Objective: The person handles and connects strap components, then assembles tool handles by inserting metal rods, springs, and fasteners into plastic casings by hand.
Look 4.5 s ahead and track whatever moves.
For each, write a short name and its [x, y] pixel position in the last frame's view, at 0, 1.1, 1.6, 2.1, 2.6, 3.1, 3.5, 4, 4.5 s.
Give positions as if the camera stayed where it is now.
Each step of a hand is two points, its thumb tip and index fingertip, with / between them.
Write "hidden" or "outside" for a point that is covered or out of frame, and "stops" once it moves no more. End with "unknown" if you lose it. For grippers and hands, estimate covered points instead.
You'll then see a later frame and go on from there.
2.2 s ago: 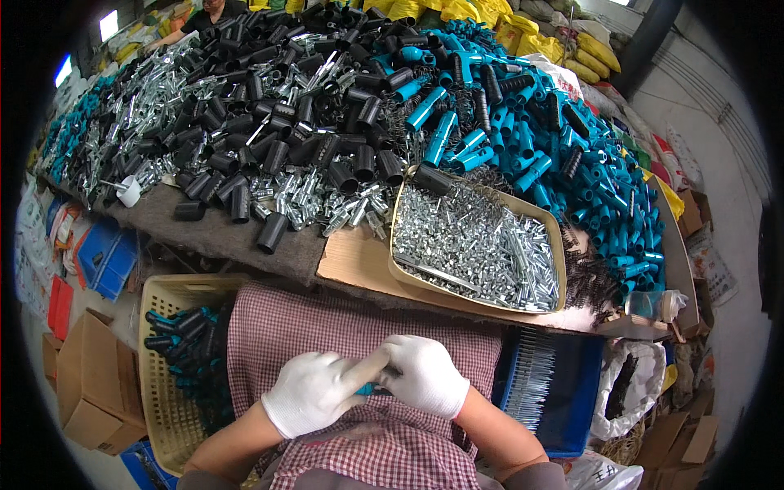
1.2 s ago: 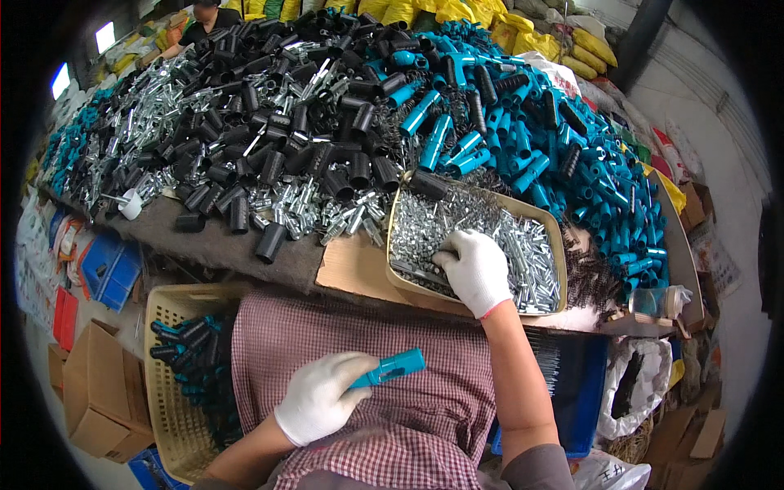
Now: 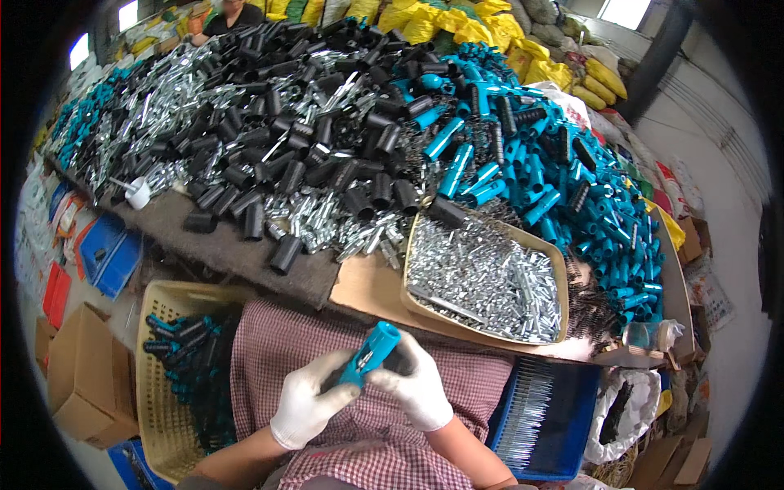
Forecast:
teal tube casing with metal barrel: [365, 359] [388, 375] [393, 401] [376, 426] [385, 424] [385, 388] [361, 381] [346, 378] [329, 397]
black plastic sleeve: [447, 212] [442, 329] [444, 354] [405, 412] [407, 405] [417, 377] [399, 372] [376, 366] [361, 388]
teal pistol handle with black ribbed grip: [491, 125] [491, 125] [491, 125] [491, 125] [491, 125] [491, 125] [491, 125] [500, 106] [516, 318]
dark coil spring: hidden hidden hidden hidden hidden [519, 306] [491, 325] [448, 351] [400, 376]
left hand: [357, 390]/[353, 358] [372, 397]/[380, 376] [376, 414]/[385, 405] [395, 429]/[383, 410] [407, 428]/[382, 413] [421, 403]/[402, 372] [389, 404]/[386, 353] [367, 390]/[369, 346] [370, 423]/[362, 366]
right hand: [363, 375]/[372, 339] [466, 347]/[442, 297] [472, 368]/[439, 312] [441, 409]/[416, 376] [562, 297]/[566, 298] [523, 312]/[525, 302] [435, 344]/[429, 327] [487, 139]/[495, 138] [534, 319]/[518, 285]

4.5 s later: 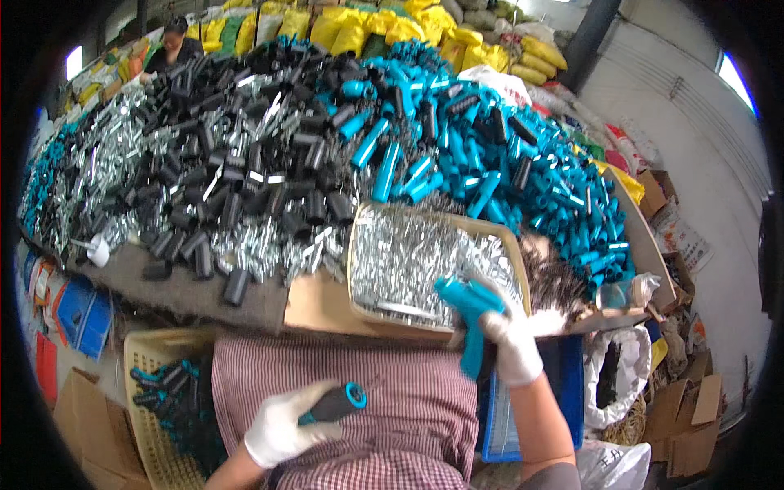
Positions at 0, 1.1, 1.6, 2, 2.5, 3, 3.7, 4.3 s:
teal tube casing with metal barrel: [307, 416] [301, 451] [290, 435] [299, 425] [291, 414] [318, 439] [369, 386] [360, 409]
black plastic sleeve: [334, 403] [337, 452] [315, 426] [314, 414] [306, 410] [344, 432] [382, 423] [396, 413]
teal pistol handle with black ribbed grip: [473, 311] [405, 446] [385, 400] [367, 389] [358, 386] [404, 413] [391, 446] [458, 404]
left hand: [351, 436]/[333, 382] [330, 469]/[337, 440] [322, 447]/[310, 423] [320, 431]/[309, 414] [324, 422]/[314, 404] [326, 438]/[322, 426] [276, 243]/[270, 234] [314, 397]/[305, 387]
right hand: [492, 308]/[474, 277] [396, 460]/[375, 447] [434, 377]/[404, 358] [398, 403]/[385, 372] [420, 388]/[390, 375] [389, 383]/[392, 379] [365, 406]/[347, 380] [362, 418]/[351, 387]

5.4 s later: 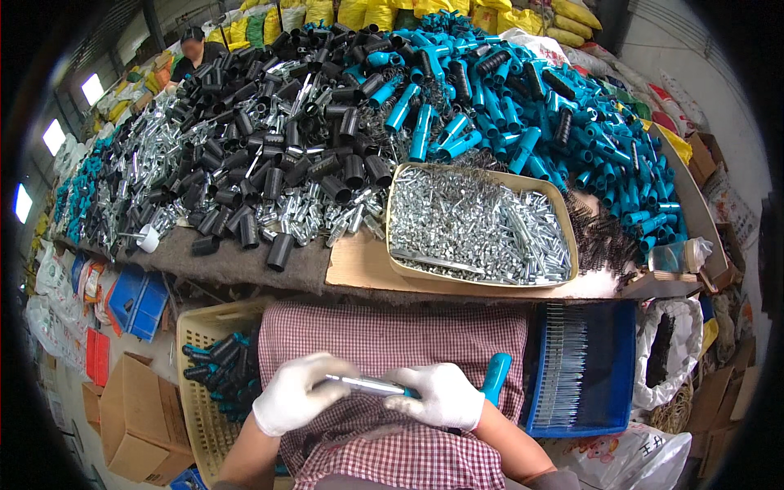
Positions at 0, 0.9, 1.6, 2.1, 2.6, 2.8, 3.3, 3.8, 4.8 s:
teal tube casing with metal barrel: [409, 392] [417, 387] [491, 358] [506, 361] [482, 382] [445, 395] [376, 340] [394, 378] [388, 371]
black plastic sleeve: hidden hidden hidden hidden hidden hidden [348, 363] [393, 385] hidden
teal pistol handle with black ribbed grip: [494, 382] [503, 377] [575, 384] [571, 389] [566, 376] [381, 351] [312, 391] [382, 383] [384, 374]
silver metal nozzle: [339, 380] [344, 372] [451, 332] [478, 338] [424, 363] [550, 404] hidden hidden hidden
left hand: [340, 394]/[346, 374] [351, 388]/[357, 371] [280, 361]/[275, 331] [270, 345]/[267, 341] [308, 379]/[305, 361] [382, 407]/[390, 361] [325, 406]/[323, 370] [381, 408]/[380, 377] [384, 391]/[379, 366]
right hand: [387, 404]/[390, 378] [395, 397]/[401, 376] [482, 367]/[493, 352] [505, 361]/[508, 357] [472, 391]/[475, 376] [413, 424]/[412, 396] [382, 330]/[380, 322] [387, 384]/[388, 378] [414, 382]/[417, 363]

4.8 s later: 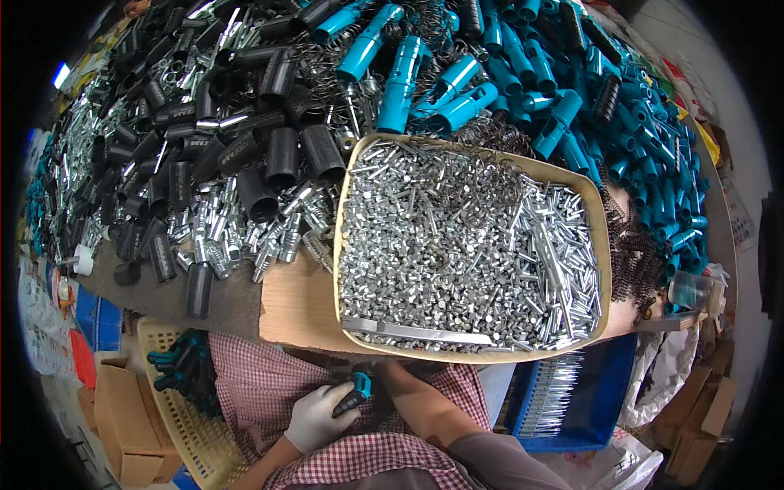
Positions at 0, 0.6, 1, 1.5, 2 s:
teal pistol handle with black ribbed grip: [355, 393] [367, 362] hidden hidden hidden
left hand: [356, 413]/[349, 384] [376, 376]/[360, 352] [370, 364]/[360, 359] [375, 366]/[368, 356] [373, 363]/[370, 351]
right hand: [391, 371]/[394, 349] [375, 346]/[374, 319] [354, 332]/[353, 326] [360, 334]/[366, 325] [368, 331]/[369, 323]

